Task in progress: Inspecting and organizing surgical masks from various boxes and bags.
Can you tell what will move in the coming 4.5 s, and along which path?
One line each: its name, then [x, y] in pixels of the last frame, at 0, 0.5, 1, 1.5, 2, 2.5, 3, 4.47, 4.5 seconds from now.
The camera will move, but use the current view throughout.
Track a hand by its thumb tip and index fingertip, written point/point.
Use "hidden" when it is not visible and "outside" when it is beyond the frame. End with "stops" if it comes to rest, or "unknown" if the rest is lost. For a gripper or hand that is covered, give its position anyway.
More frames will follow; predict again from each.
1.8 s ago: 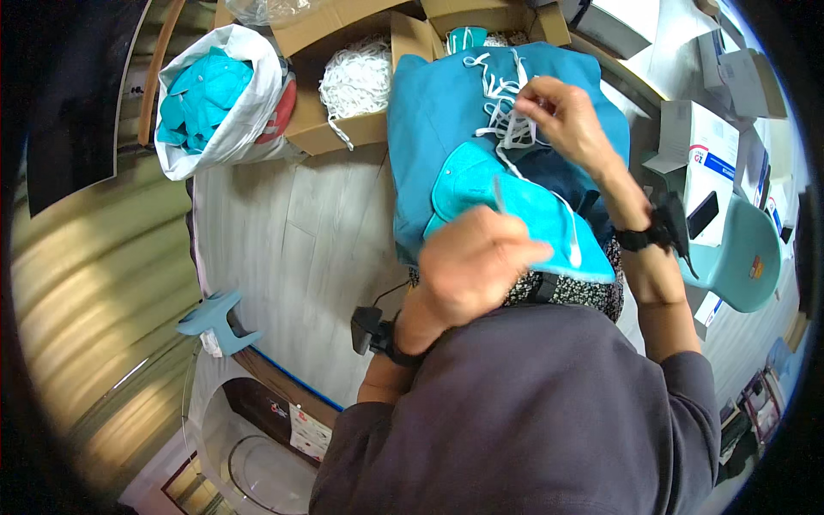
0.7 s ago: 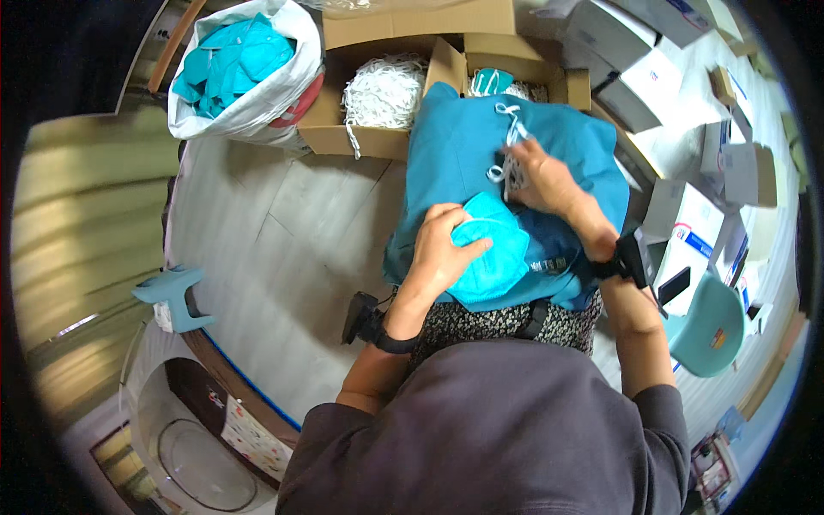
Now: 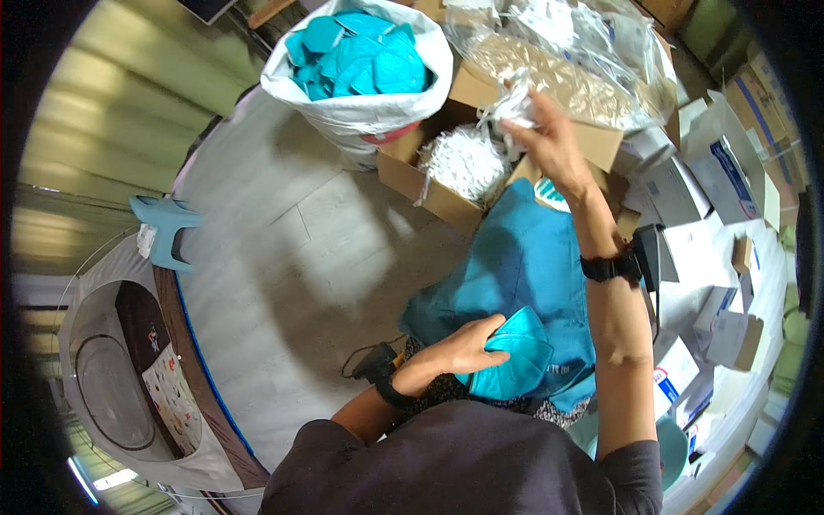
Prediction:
stack of teal masks: [515, 354] [357, 101] [380, 58] hidden hidden hidden hidden hidden hidden
teal mask: [516, 357] [362, 110] hidden hidden hidden hidden hidden hidden hidden
stack of white mask packets: hidden hidden hidden [718, 154] [716, 141] [752, 143] [631, 258] [533, 340] [532, 342]
left hand: [505, 356]/[501, 335] [348, 109]/[336, 94] [531, 237]/[532, 210] [532, 255]/[534, 241] [530, 253]/[534, 239] [533, 255]/[536, 242] [630, 288]/[615, 237] [569, 327]/[572, 313] [569, 329]/[569, 318]
right hand: [503, 125]/[512, 92] [588, 257]/[589, 240] [674, 245]/[672, 240] [710, 140]/[717, 152] [706, 146]/[707, 156] [760, 152]/[759, 156] [644, 279]/[645, 272] [584, 316]/[588, 320] [583, 320]/[586, 324]

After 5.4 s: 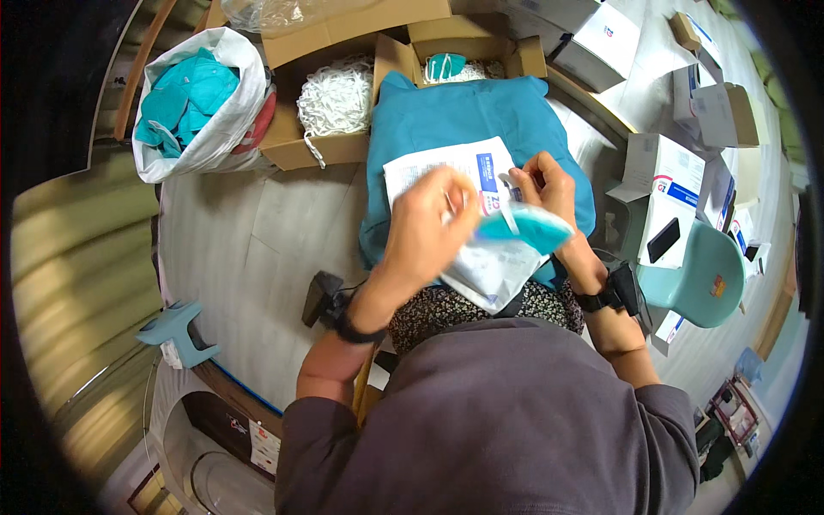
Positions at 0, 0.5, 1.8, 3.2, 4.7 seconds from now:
stack of white mask packets: [474, 212] [480, 226] [481, 220] [468, 249] [491, 248]
teal mask with white straps: [525, 227] [516, 211] [472, 127] [472, 127] hidden
teal mask with white straps: hidden hidden [592, 222] [602, 250] [466, 115]
left hand: [480, 206]/[469, 203] [488, 167]/[484, 158] [456, 173]/[447, 177] [497, 220]/[485, 216] [506, 199]/[494, 190]
right hand: [513, 173]/[528, 179] [510, 166]/[521, 159] [523, 167]/[531, 171] [494, 189]/[503, 197] [510, 176]/[522, 186]

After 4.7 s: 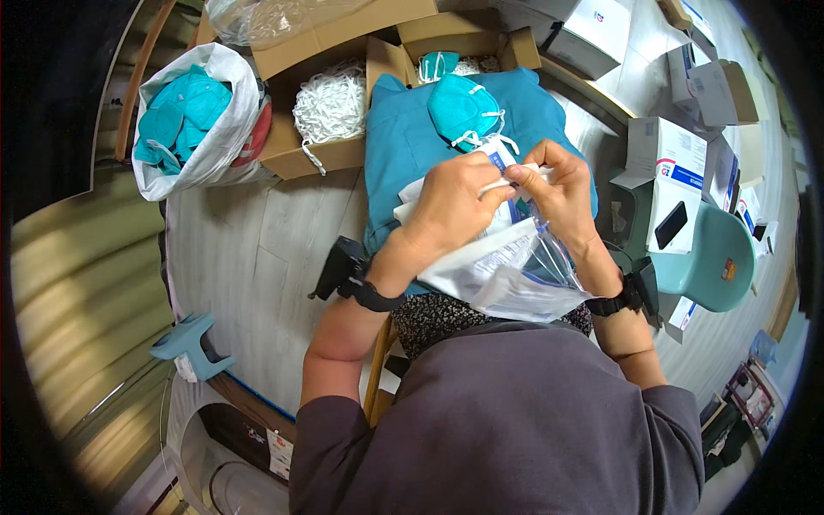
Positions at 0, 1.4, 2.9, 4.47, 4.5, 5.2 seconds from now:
stack of white mask packets: [496, 245] [493, 255] [499, 209] [525, 166] [545, 163] [611, 58]
teal mask with white straps: hidden hidden hidden [470, 215] [464, 215] [462, 237]
left hand: [509, 194]/[496, 185] [497, 187]/[488, 184] [470, 218]/[455, 154] [405, 97]/[462, 98] [406, 95]/[469, 98] [509, 131]/[510, 108]
right hand: [510, 169]/[524, 179] [502, 174]/[511, 178] [524, 100]/[510, 108] [623, 190]/[612, 158] [636, 195]/[625, 161] [696, 98]/[680, 88]

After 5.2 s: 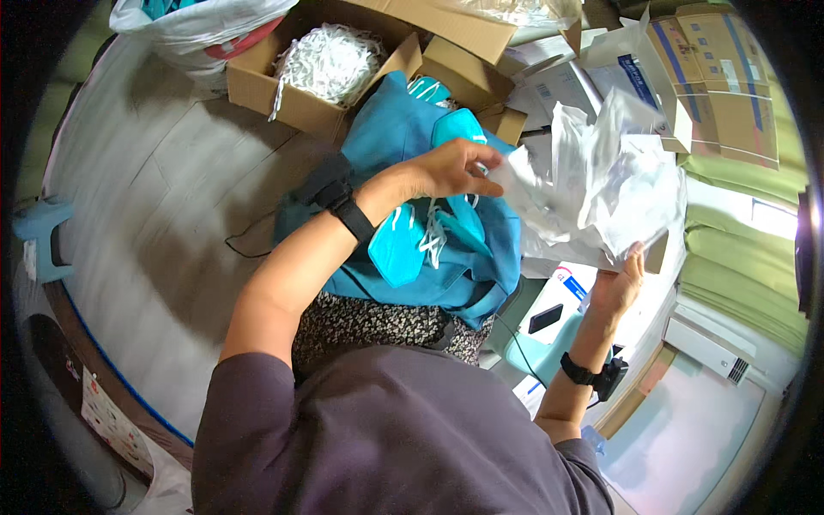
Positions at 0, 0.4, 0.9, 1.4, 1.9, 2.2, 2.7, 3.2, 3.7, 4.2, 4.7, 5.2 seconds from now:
stack of white mask packets: [595, 187] [579, 117] outside hidden hidden hidden hidden hidden hidden hidden hidden hidden
teal mask with white straps: hidden hidden hidden hidden [451, 257] [449, 256] [498, 242] [573, 184] [481, 156] [518, 161] [528, 157] [564, 161]
pair of white elastic straps: hidden hidden hidden hidden hidden hidden hidden hidden [447, 196] [456, 185] [474, 178] [546, 275]
left hand: [495, 192]/[504, 175] [459, 193]/[468, 170] [450, 204]/[456, 189] [445, 197]/[441, 194] [410, 223]/[404, 202] [396, 220]/[392, 205] [417, 213]/[426, 198] [399, 234]/[408, 223] [443, 200]/[435, 170] [458, 199]/[453, 193] [508, 217]/[502, 200] [535, 332]/[503, 349]
right hand: [639, 244]/[630, 232] [616, 162]/[605, 151] outside [573, 136]/[559, 135] [472, 266]/[474, 264] [453, 269]/[470, 251] [504, 250]/[507, 256] [593, 200]/[587, 193] [510, 185]/[504, 184] [521, 194]/[521, 187] [531, 196]/[539, 179] [542, 179]/[539, 194]

